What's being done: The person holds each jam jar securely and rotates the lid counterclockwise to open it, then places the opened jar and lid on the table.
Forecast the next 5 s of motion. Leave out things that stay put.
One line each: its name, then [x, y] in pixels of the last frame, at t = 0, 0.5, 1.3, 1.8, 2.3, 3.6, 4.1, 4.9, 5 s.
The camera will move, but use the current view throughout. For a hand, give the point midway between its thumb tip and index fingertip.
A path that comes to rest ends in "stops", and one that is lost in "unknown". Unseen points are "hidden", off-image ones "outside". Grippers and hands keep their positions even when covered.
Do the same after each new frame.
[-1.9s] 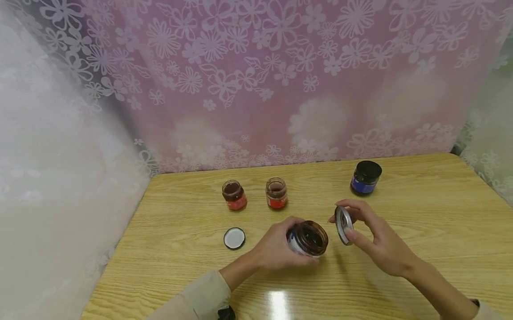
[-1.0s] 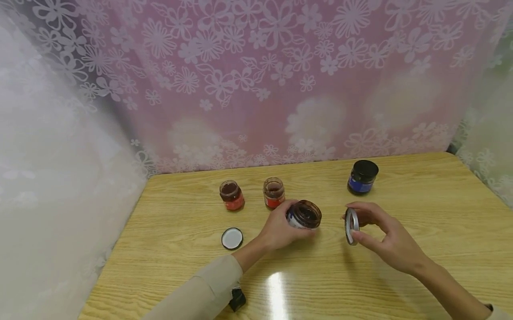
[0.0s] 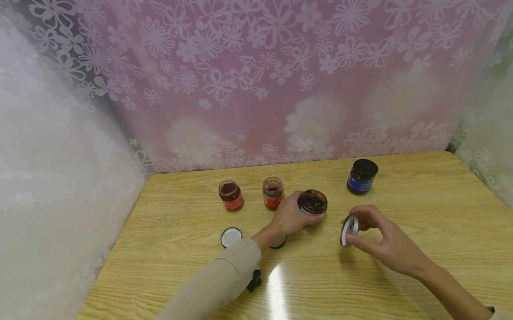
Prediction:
wide jam jar with white label: [312, 204] [315, 200] [319, 193] stops
silver jam-stained lid: [350, 230] [348, 231] [346, 233] [346, 234] [348, 235] [340, 231] [333, 234] [329, 236] [328, 236]
left hand: [320, 204] [322, 201] [325, 193] [325, 191] [318, 192] [302, 229] [296, 234] [285, 238] [284, 238]
right hand: [353, 223] [353, 225] [350, 226] [350, 228] [350, 231] [342, 228] [337, 231] [332, 233] [331, 234]

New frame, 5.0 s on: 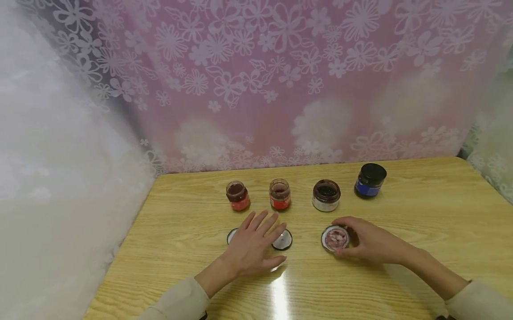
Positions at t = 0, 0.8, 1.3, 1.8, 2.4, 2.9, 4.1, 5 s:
right hand: [338, 237] [336, 241] [336, 240] [339, 236] [369, 227] [390, 226] [412, 225] [414, 223]

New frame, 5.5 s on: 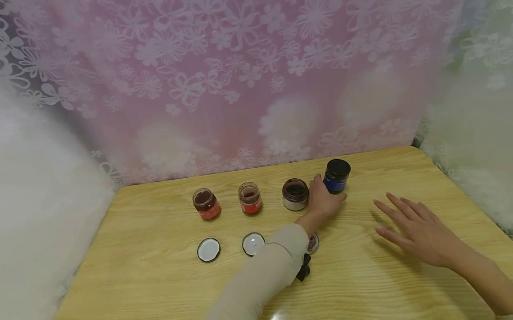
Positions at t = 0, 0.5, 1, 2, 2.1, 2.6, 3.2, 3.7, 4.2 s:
jam jar with blue label: [336, 179] [336, 178] [337, 180] [346, 190] [347, 193] [342, 208] [341, 224] [335, 228] [334, 236]
black lid with white underside: [338, 168] [338, 168] [340, 171] [350, 182] [352, 185] [348, 201] [354, 220] [350, 223] [350, 230]
left hand: [339, 181] [342, 178] [344, 182] [353, 193] [355, 196] [349, 211] [348, 226] [343, 232] [343, 239]
right hand: [383, 216] [383, 217] [381, 221] [390, 214] [389, 212] [383, 210] [360, 211] [346, 219] [341, 225]

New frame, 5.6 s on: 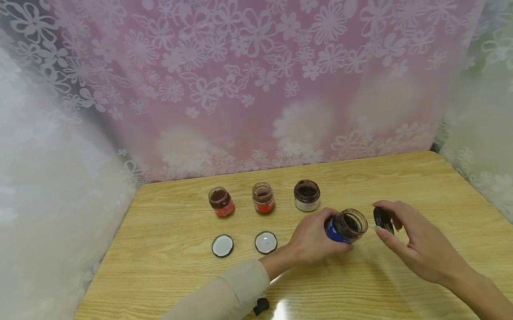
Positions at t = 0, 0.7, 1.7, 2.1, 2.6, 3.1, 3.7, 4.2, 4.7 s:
jam jar with blue label: [345, 227] [350, 212] [349, 205] [352, 201] [355, 191] stops
black lid with white underside: [383, 220] [392, 225] [391, 229] [388, 231] [386, 236] [385, 239] [386, 240] [386, 236] [377, 238]
left hand: [352, 229] [354, 216] [354, 209] [357, 204] [360, 195] [359, 190] [356, 197] [349, 216] [334, 231]
right hand: [378, 216] [387, 222] [387, 225] [384, 227] [383, 232] [383, 234] [384, 236] [386, 234] [378, 237]

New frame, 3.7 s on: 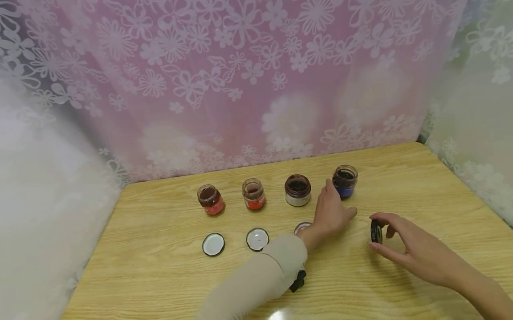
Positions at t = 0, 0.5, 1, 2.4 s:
black lid with white underside: [376, 233] [376, 229] [367, 231] [357, 234]
left hand: [346, 191] [339, 210] [325, 226] [298, 235]
right hand: [374, 229] [376, 227] [368, 230] [360, 234]

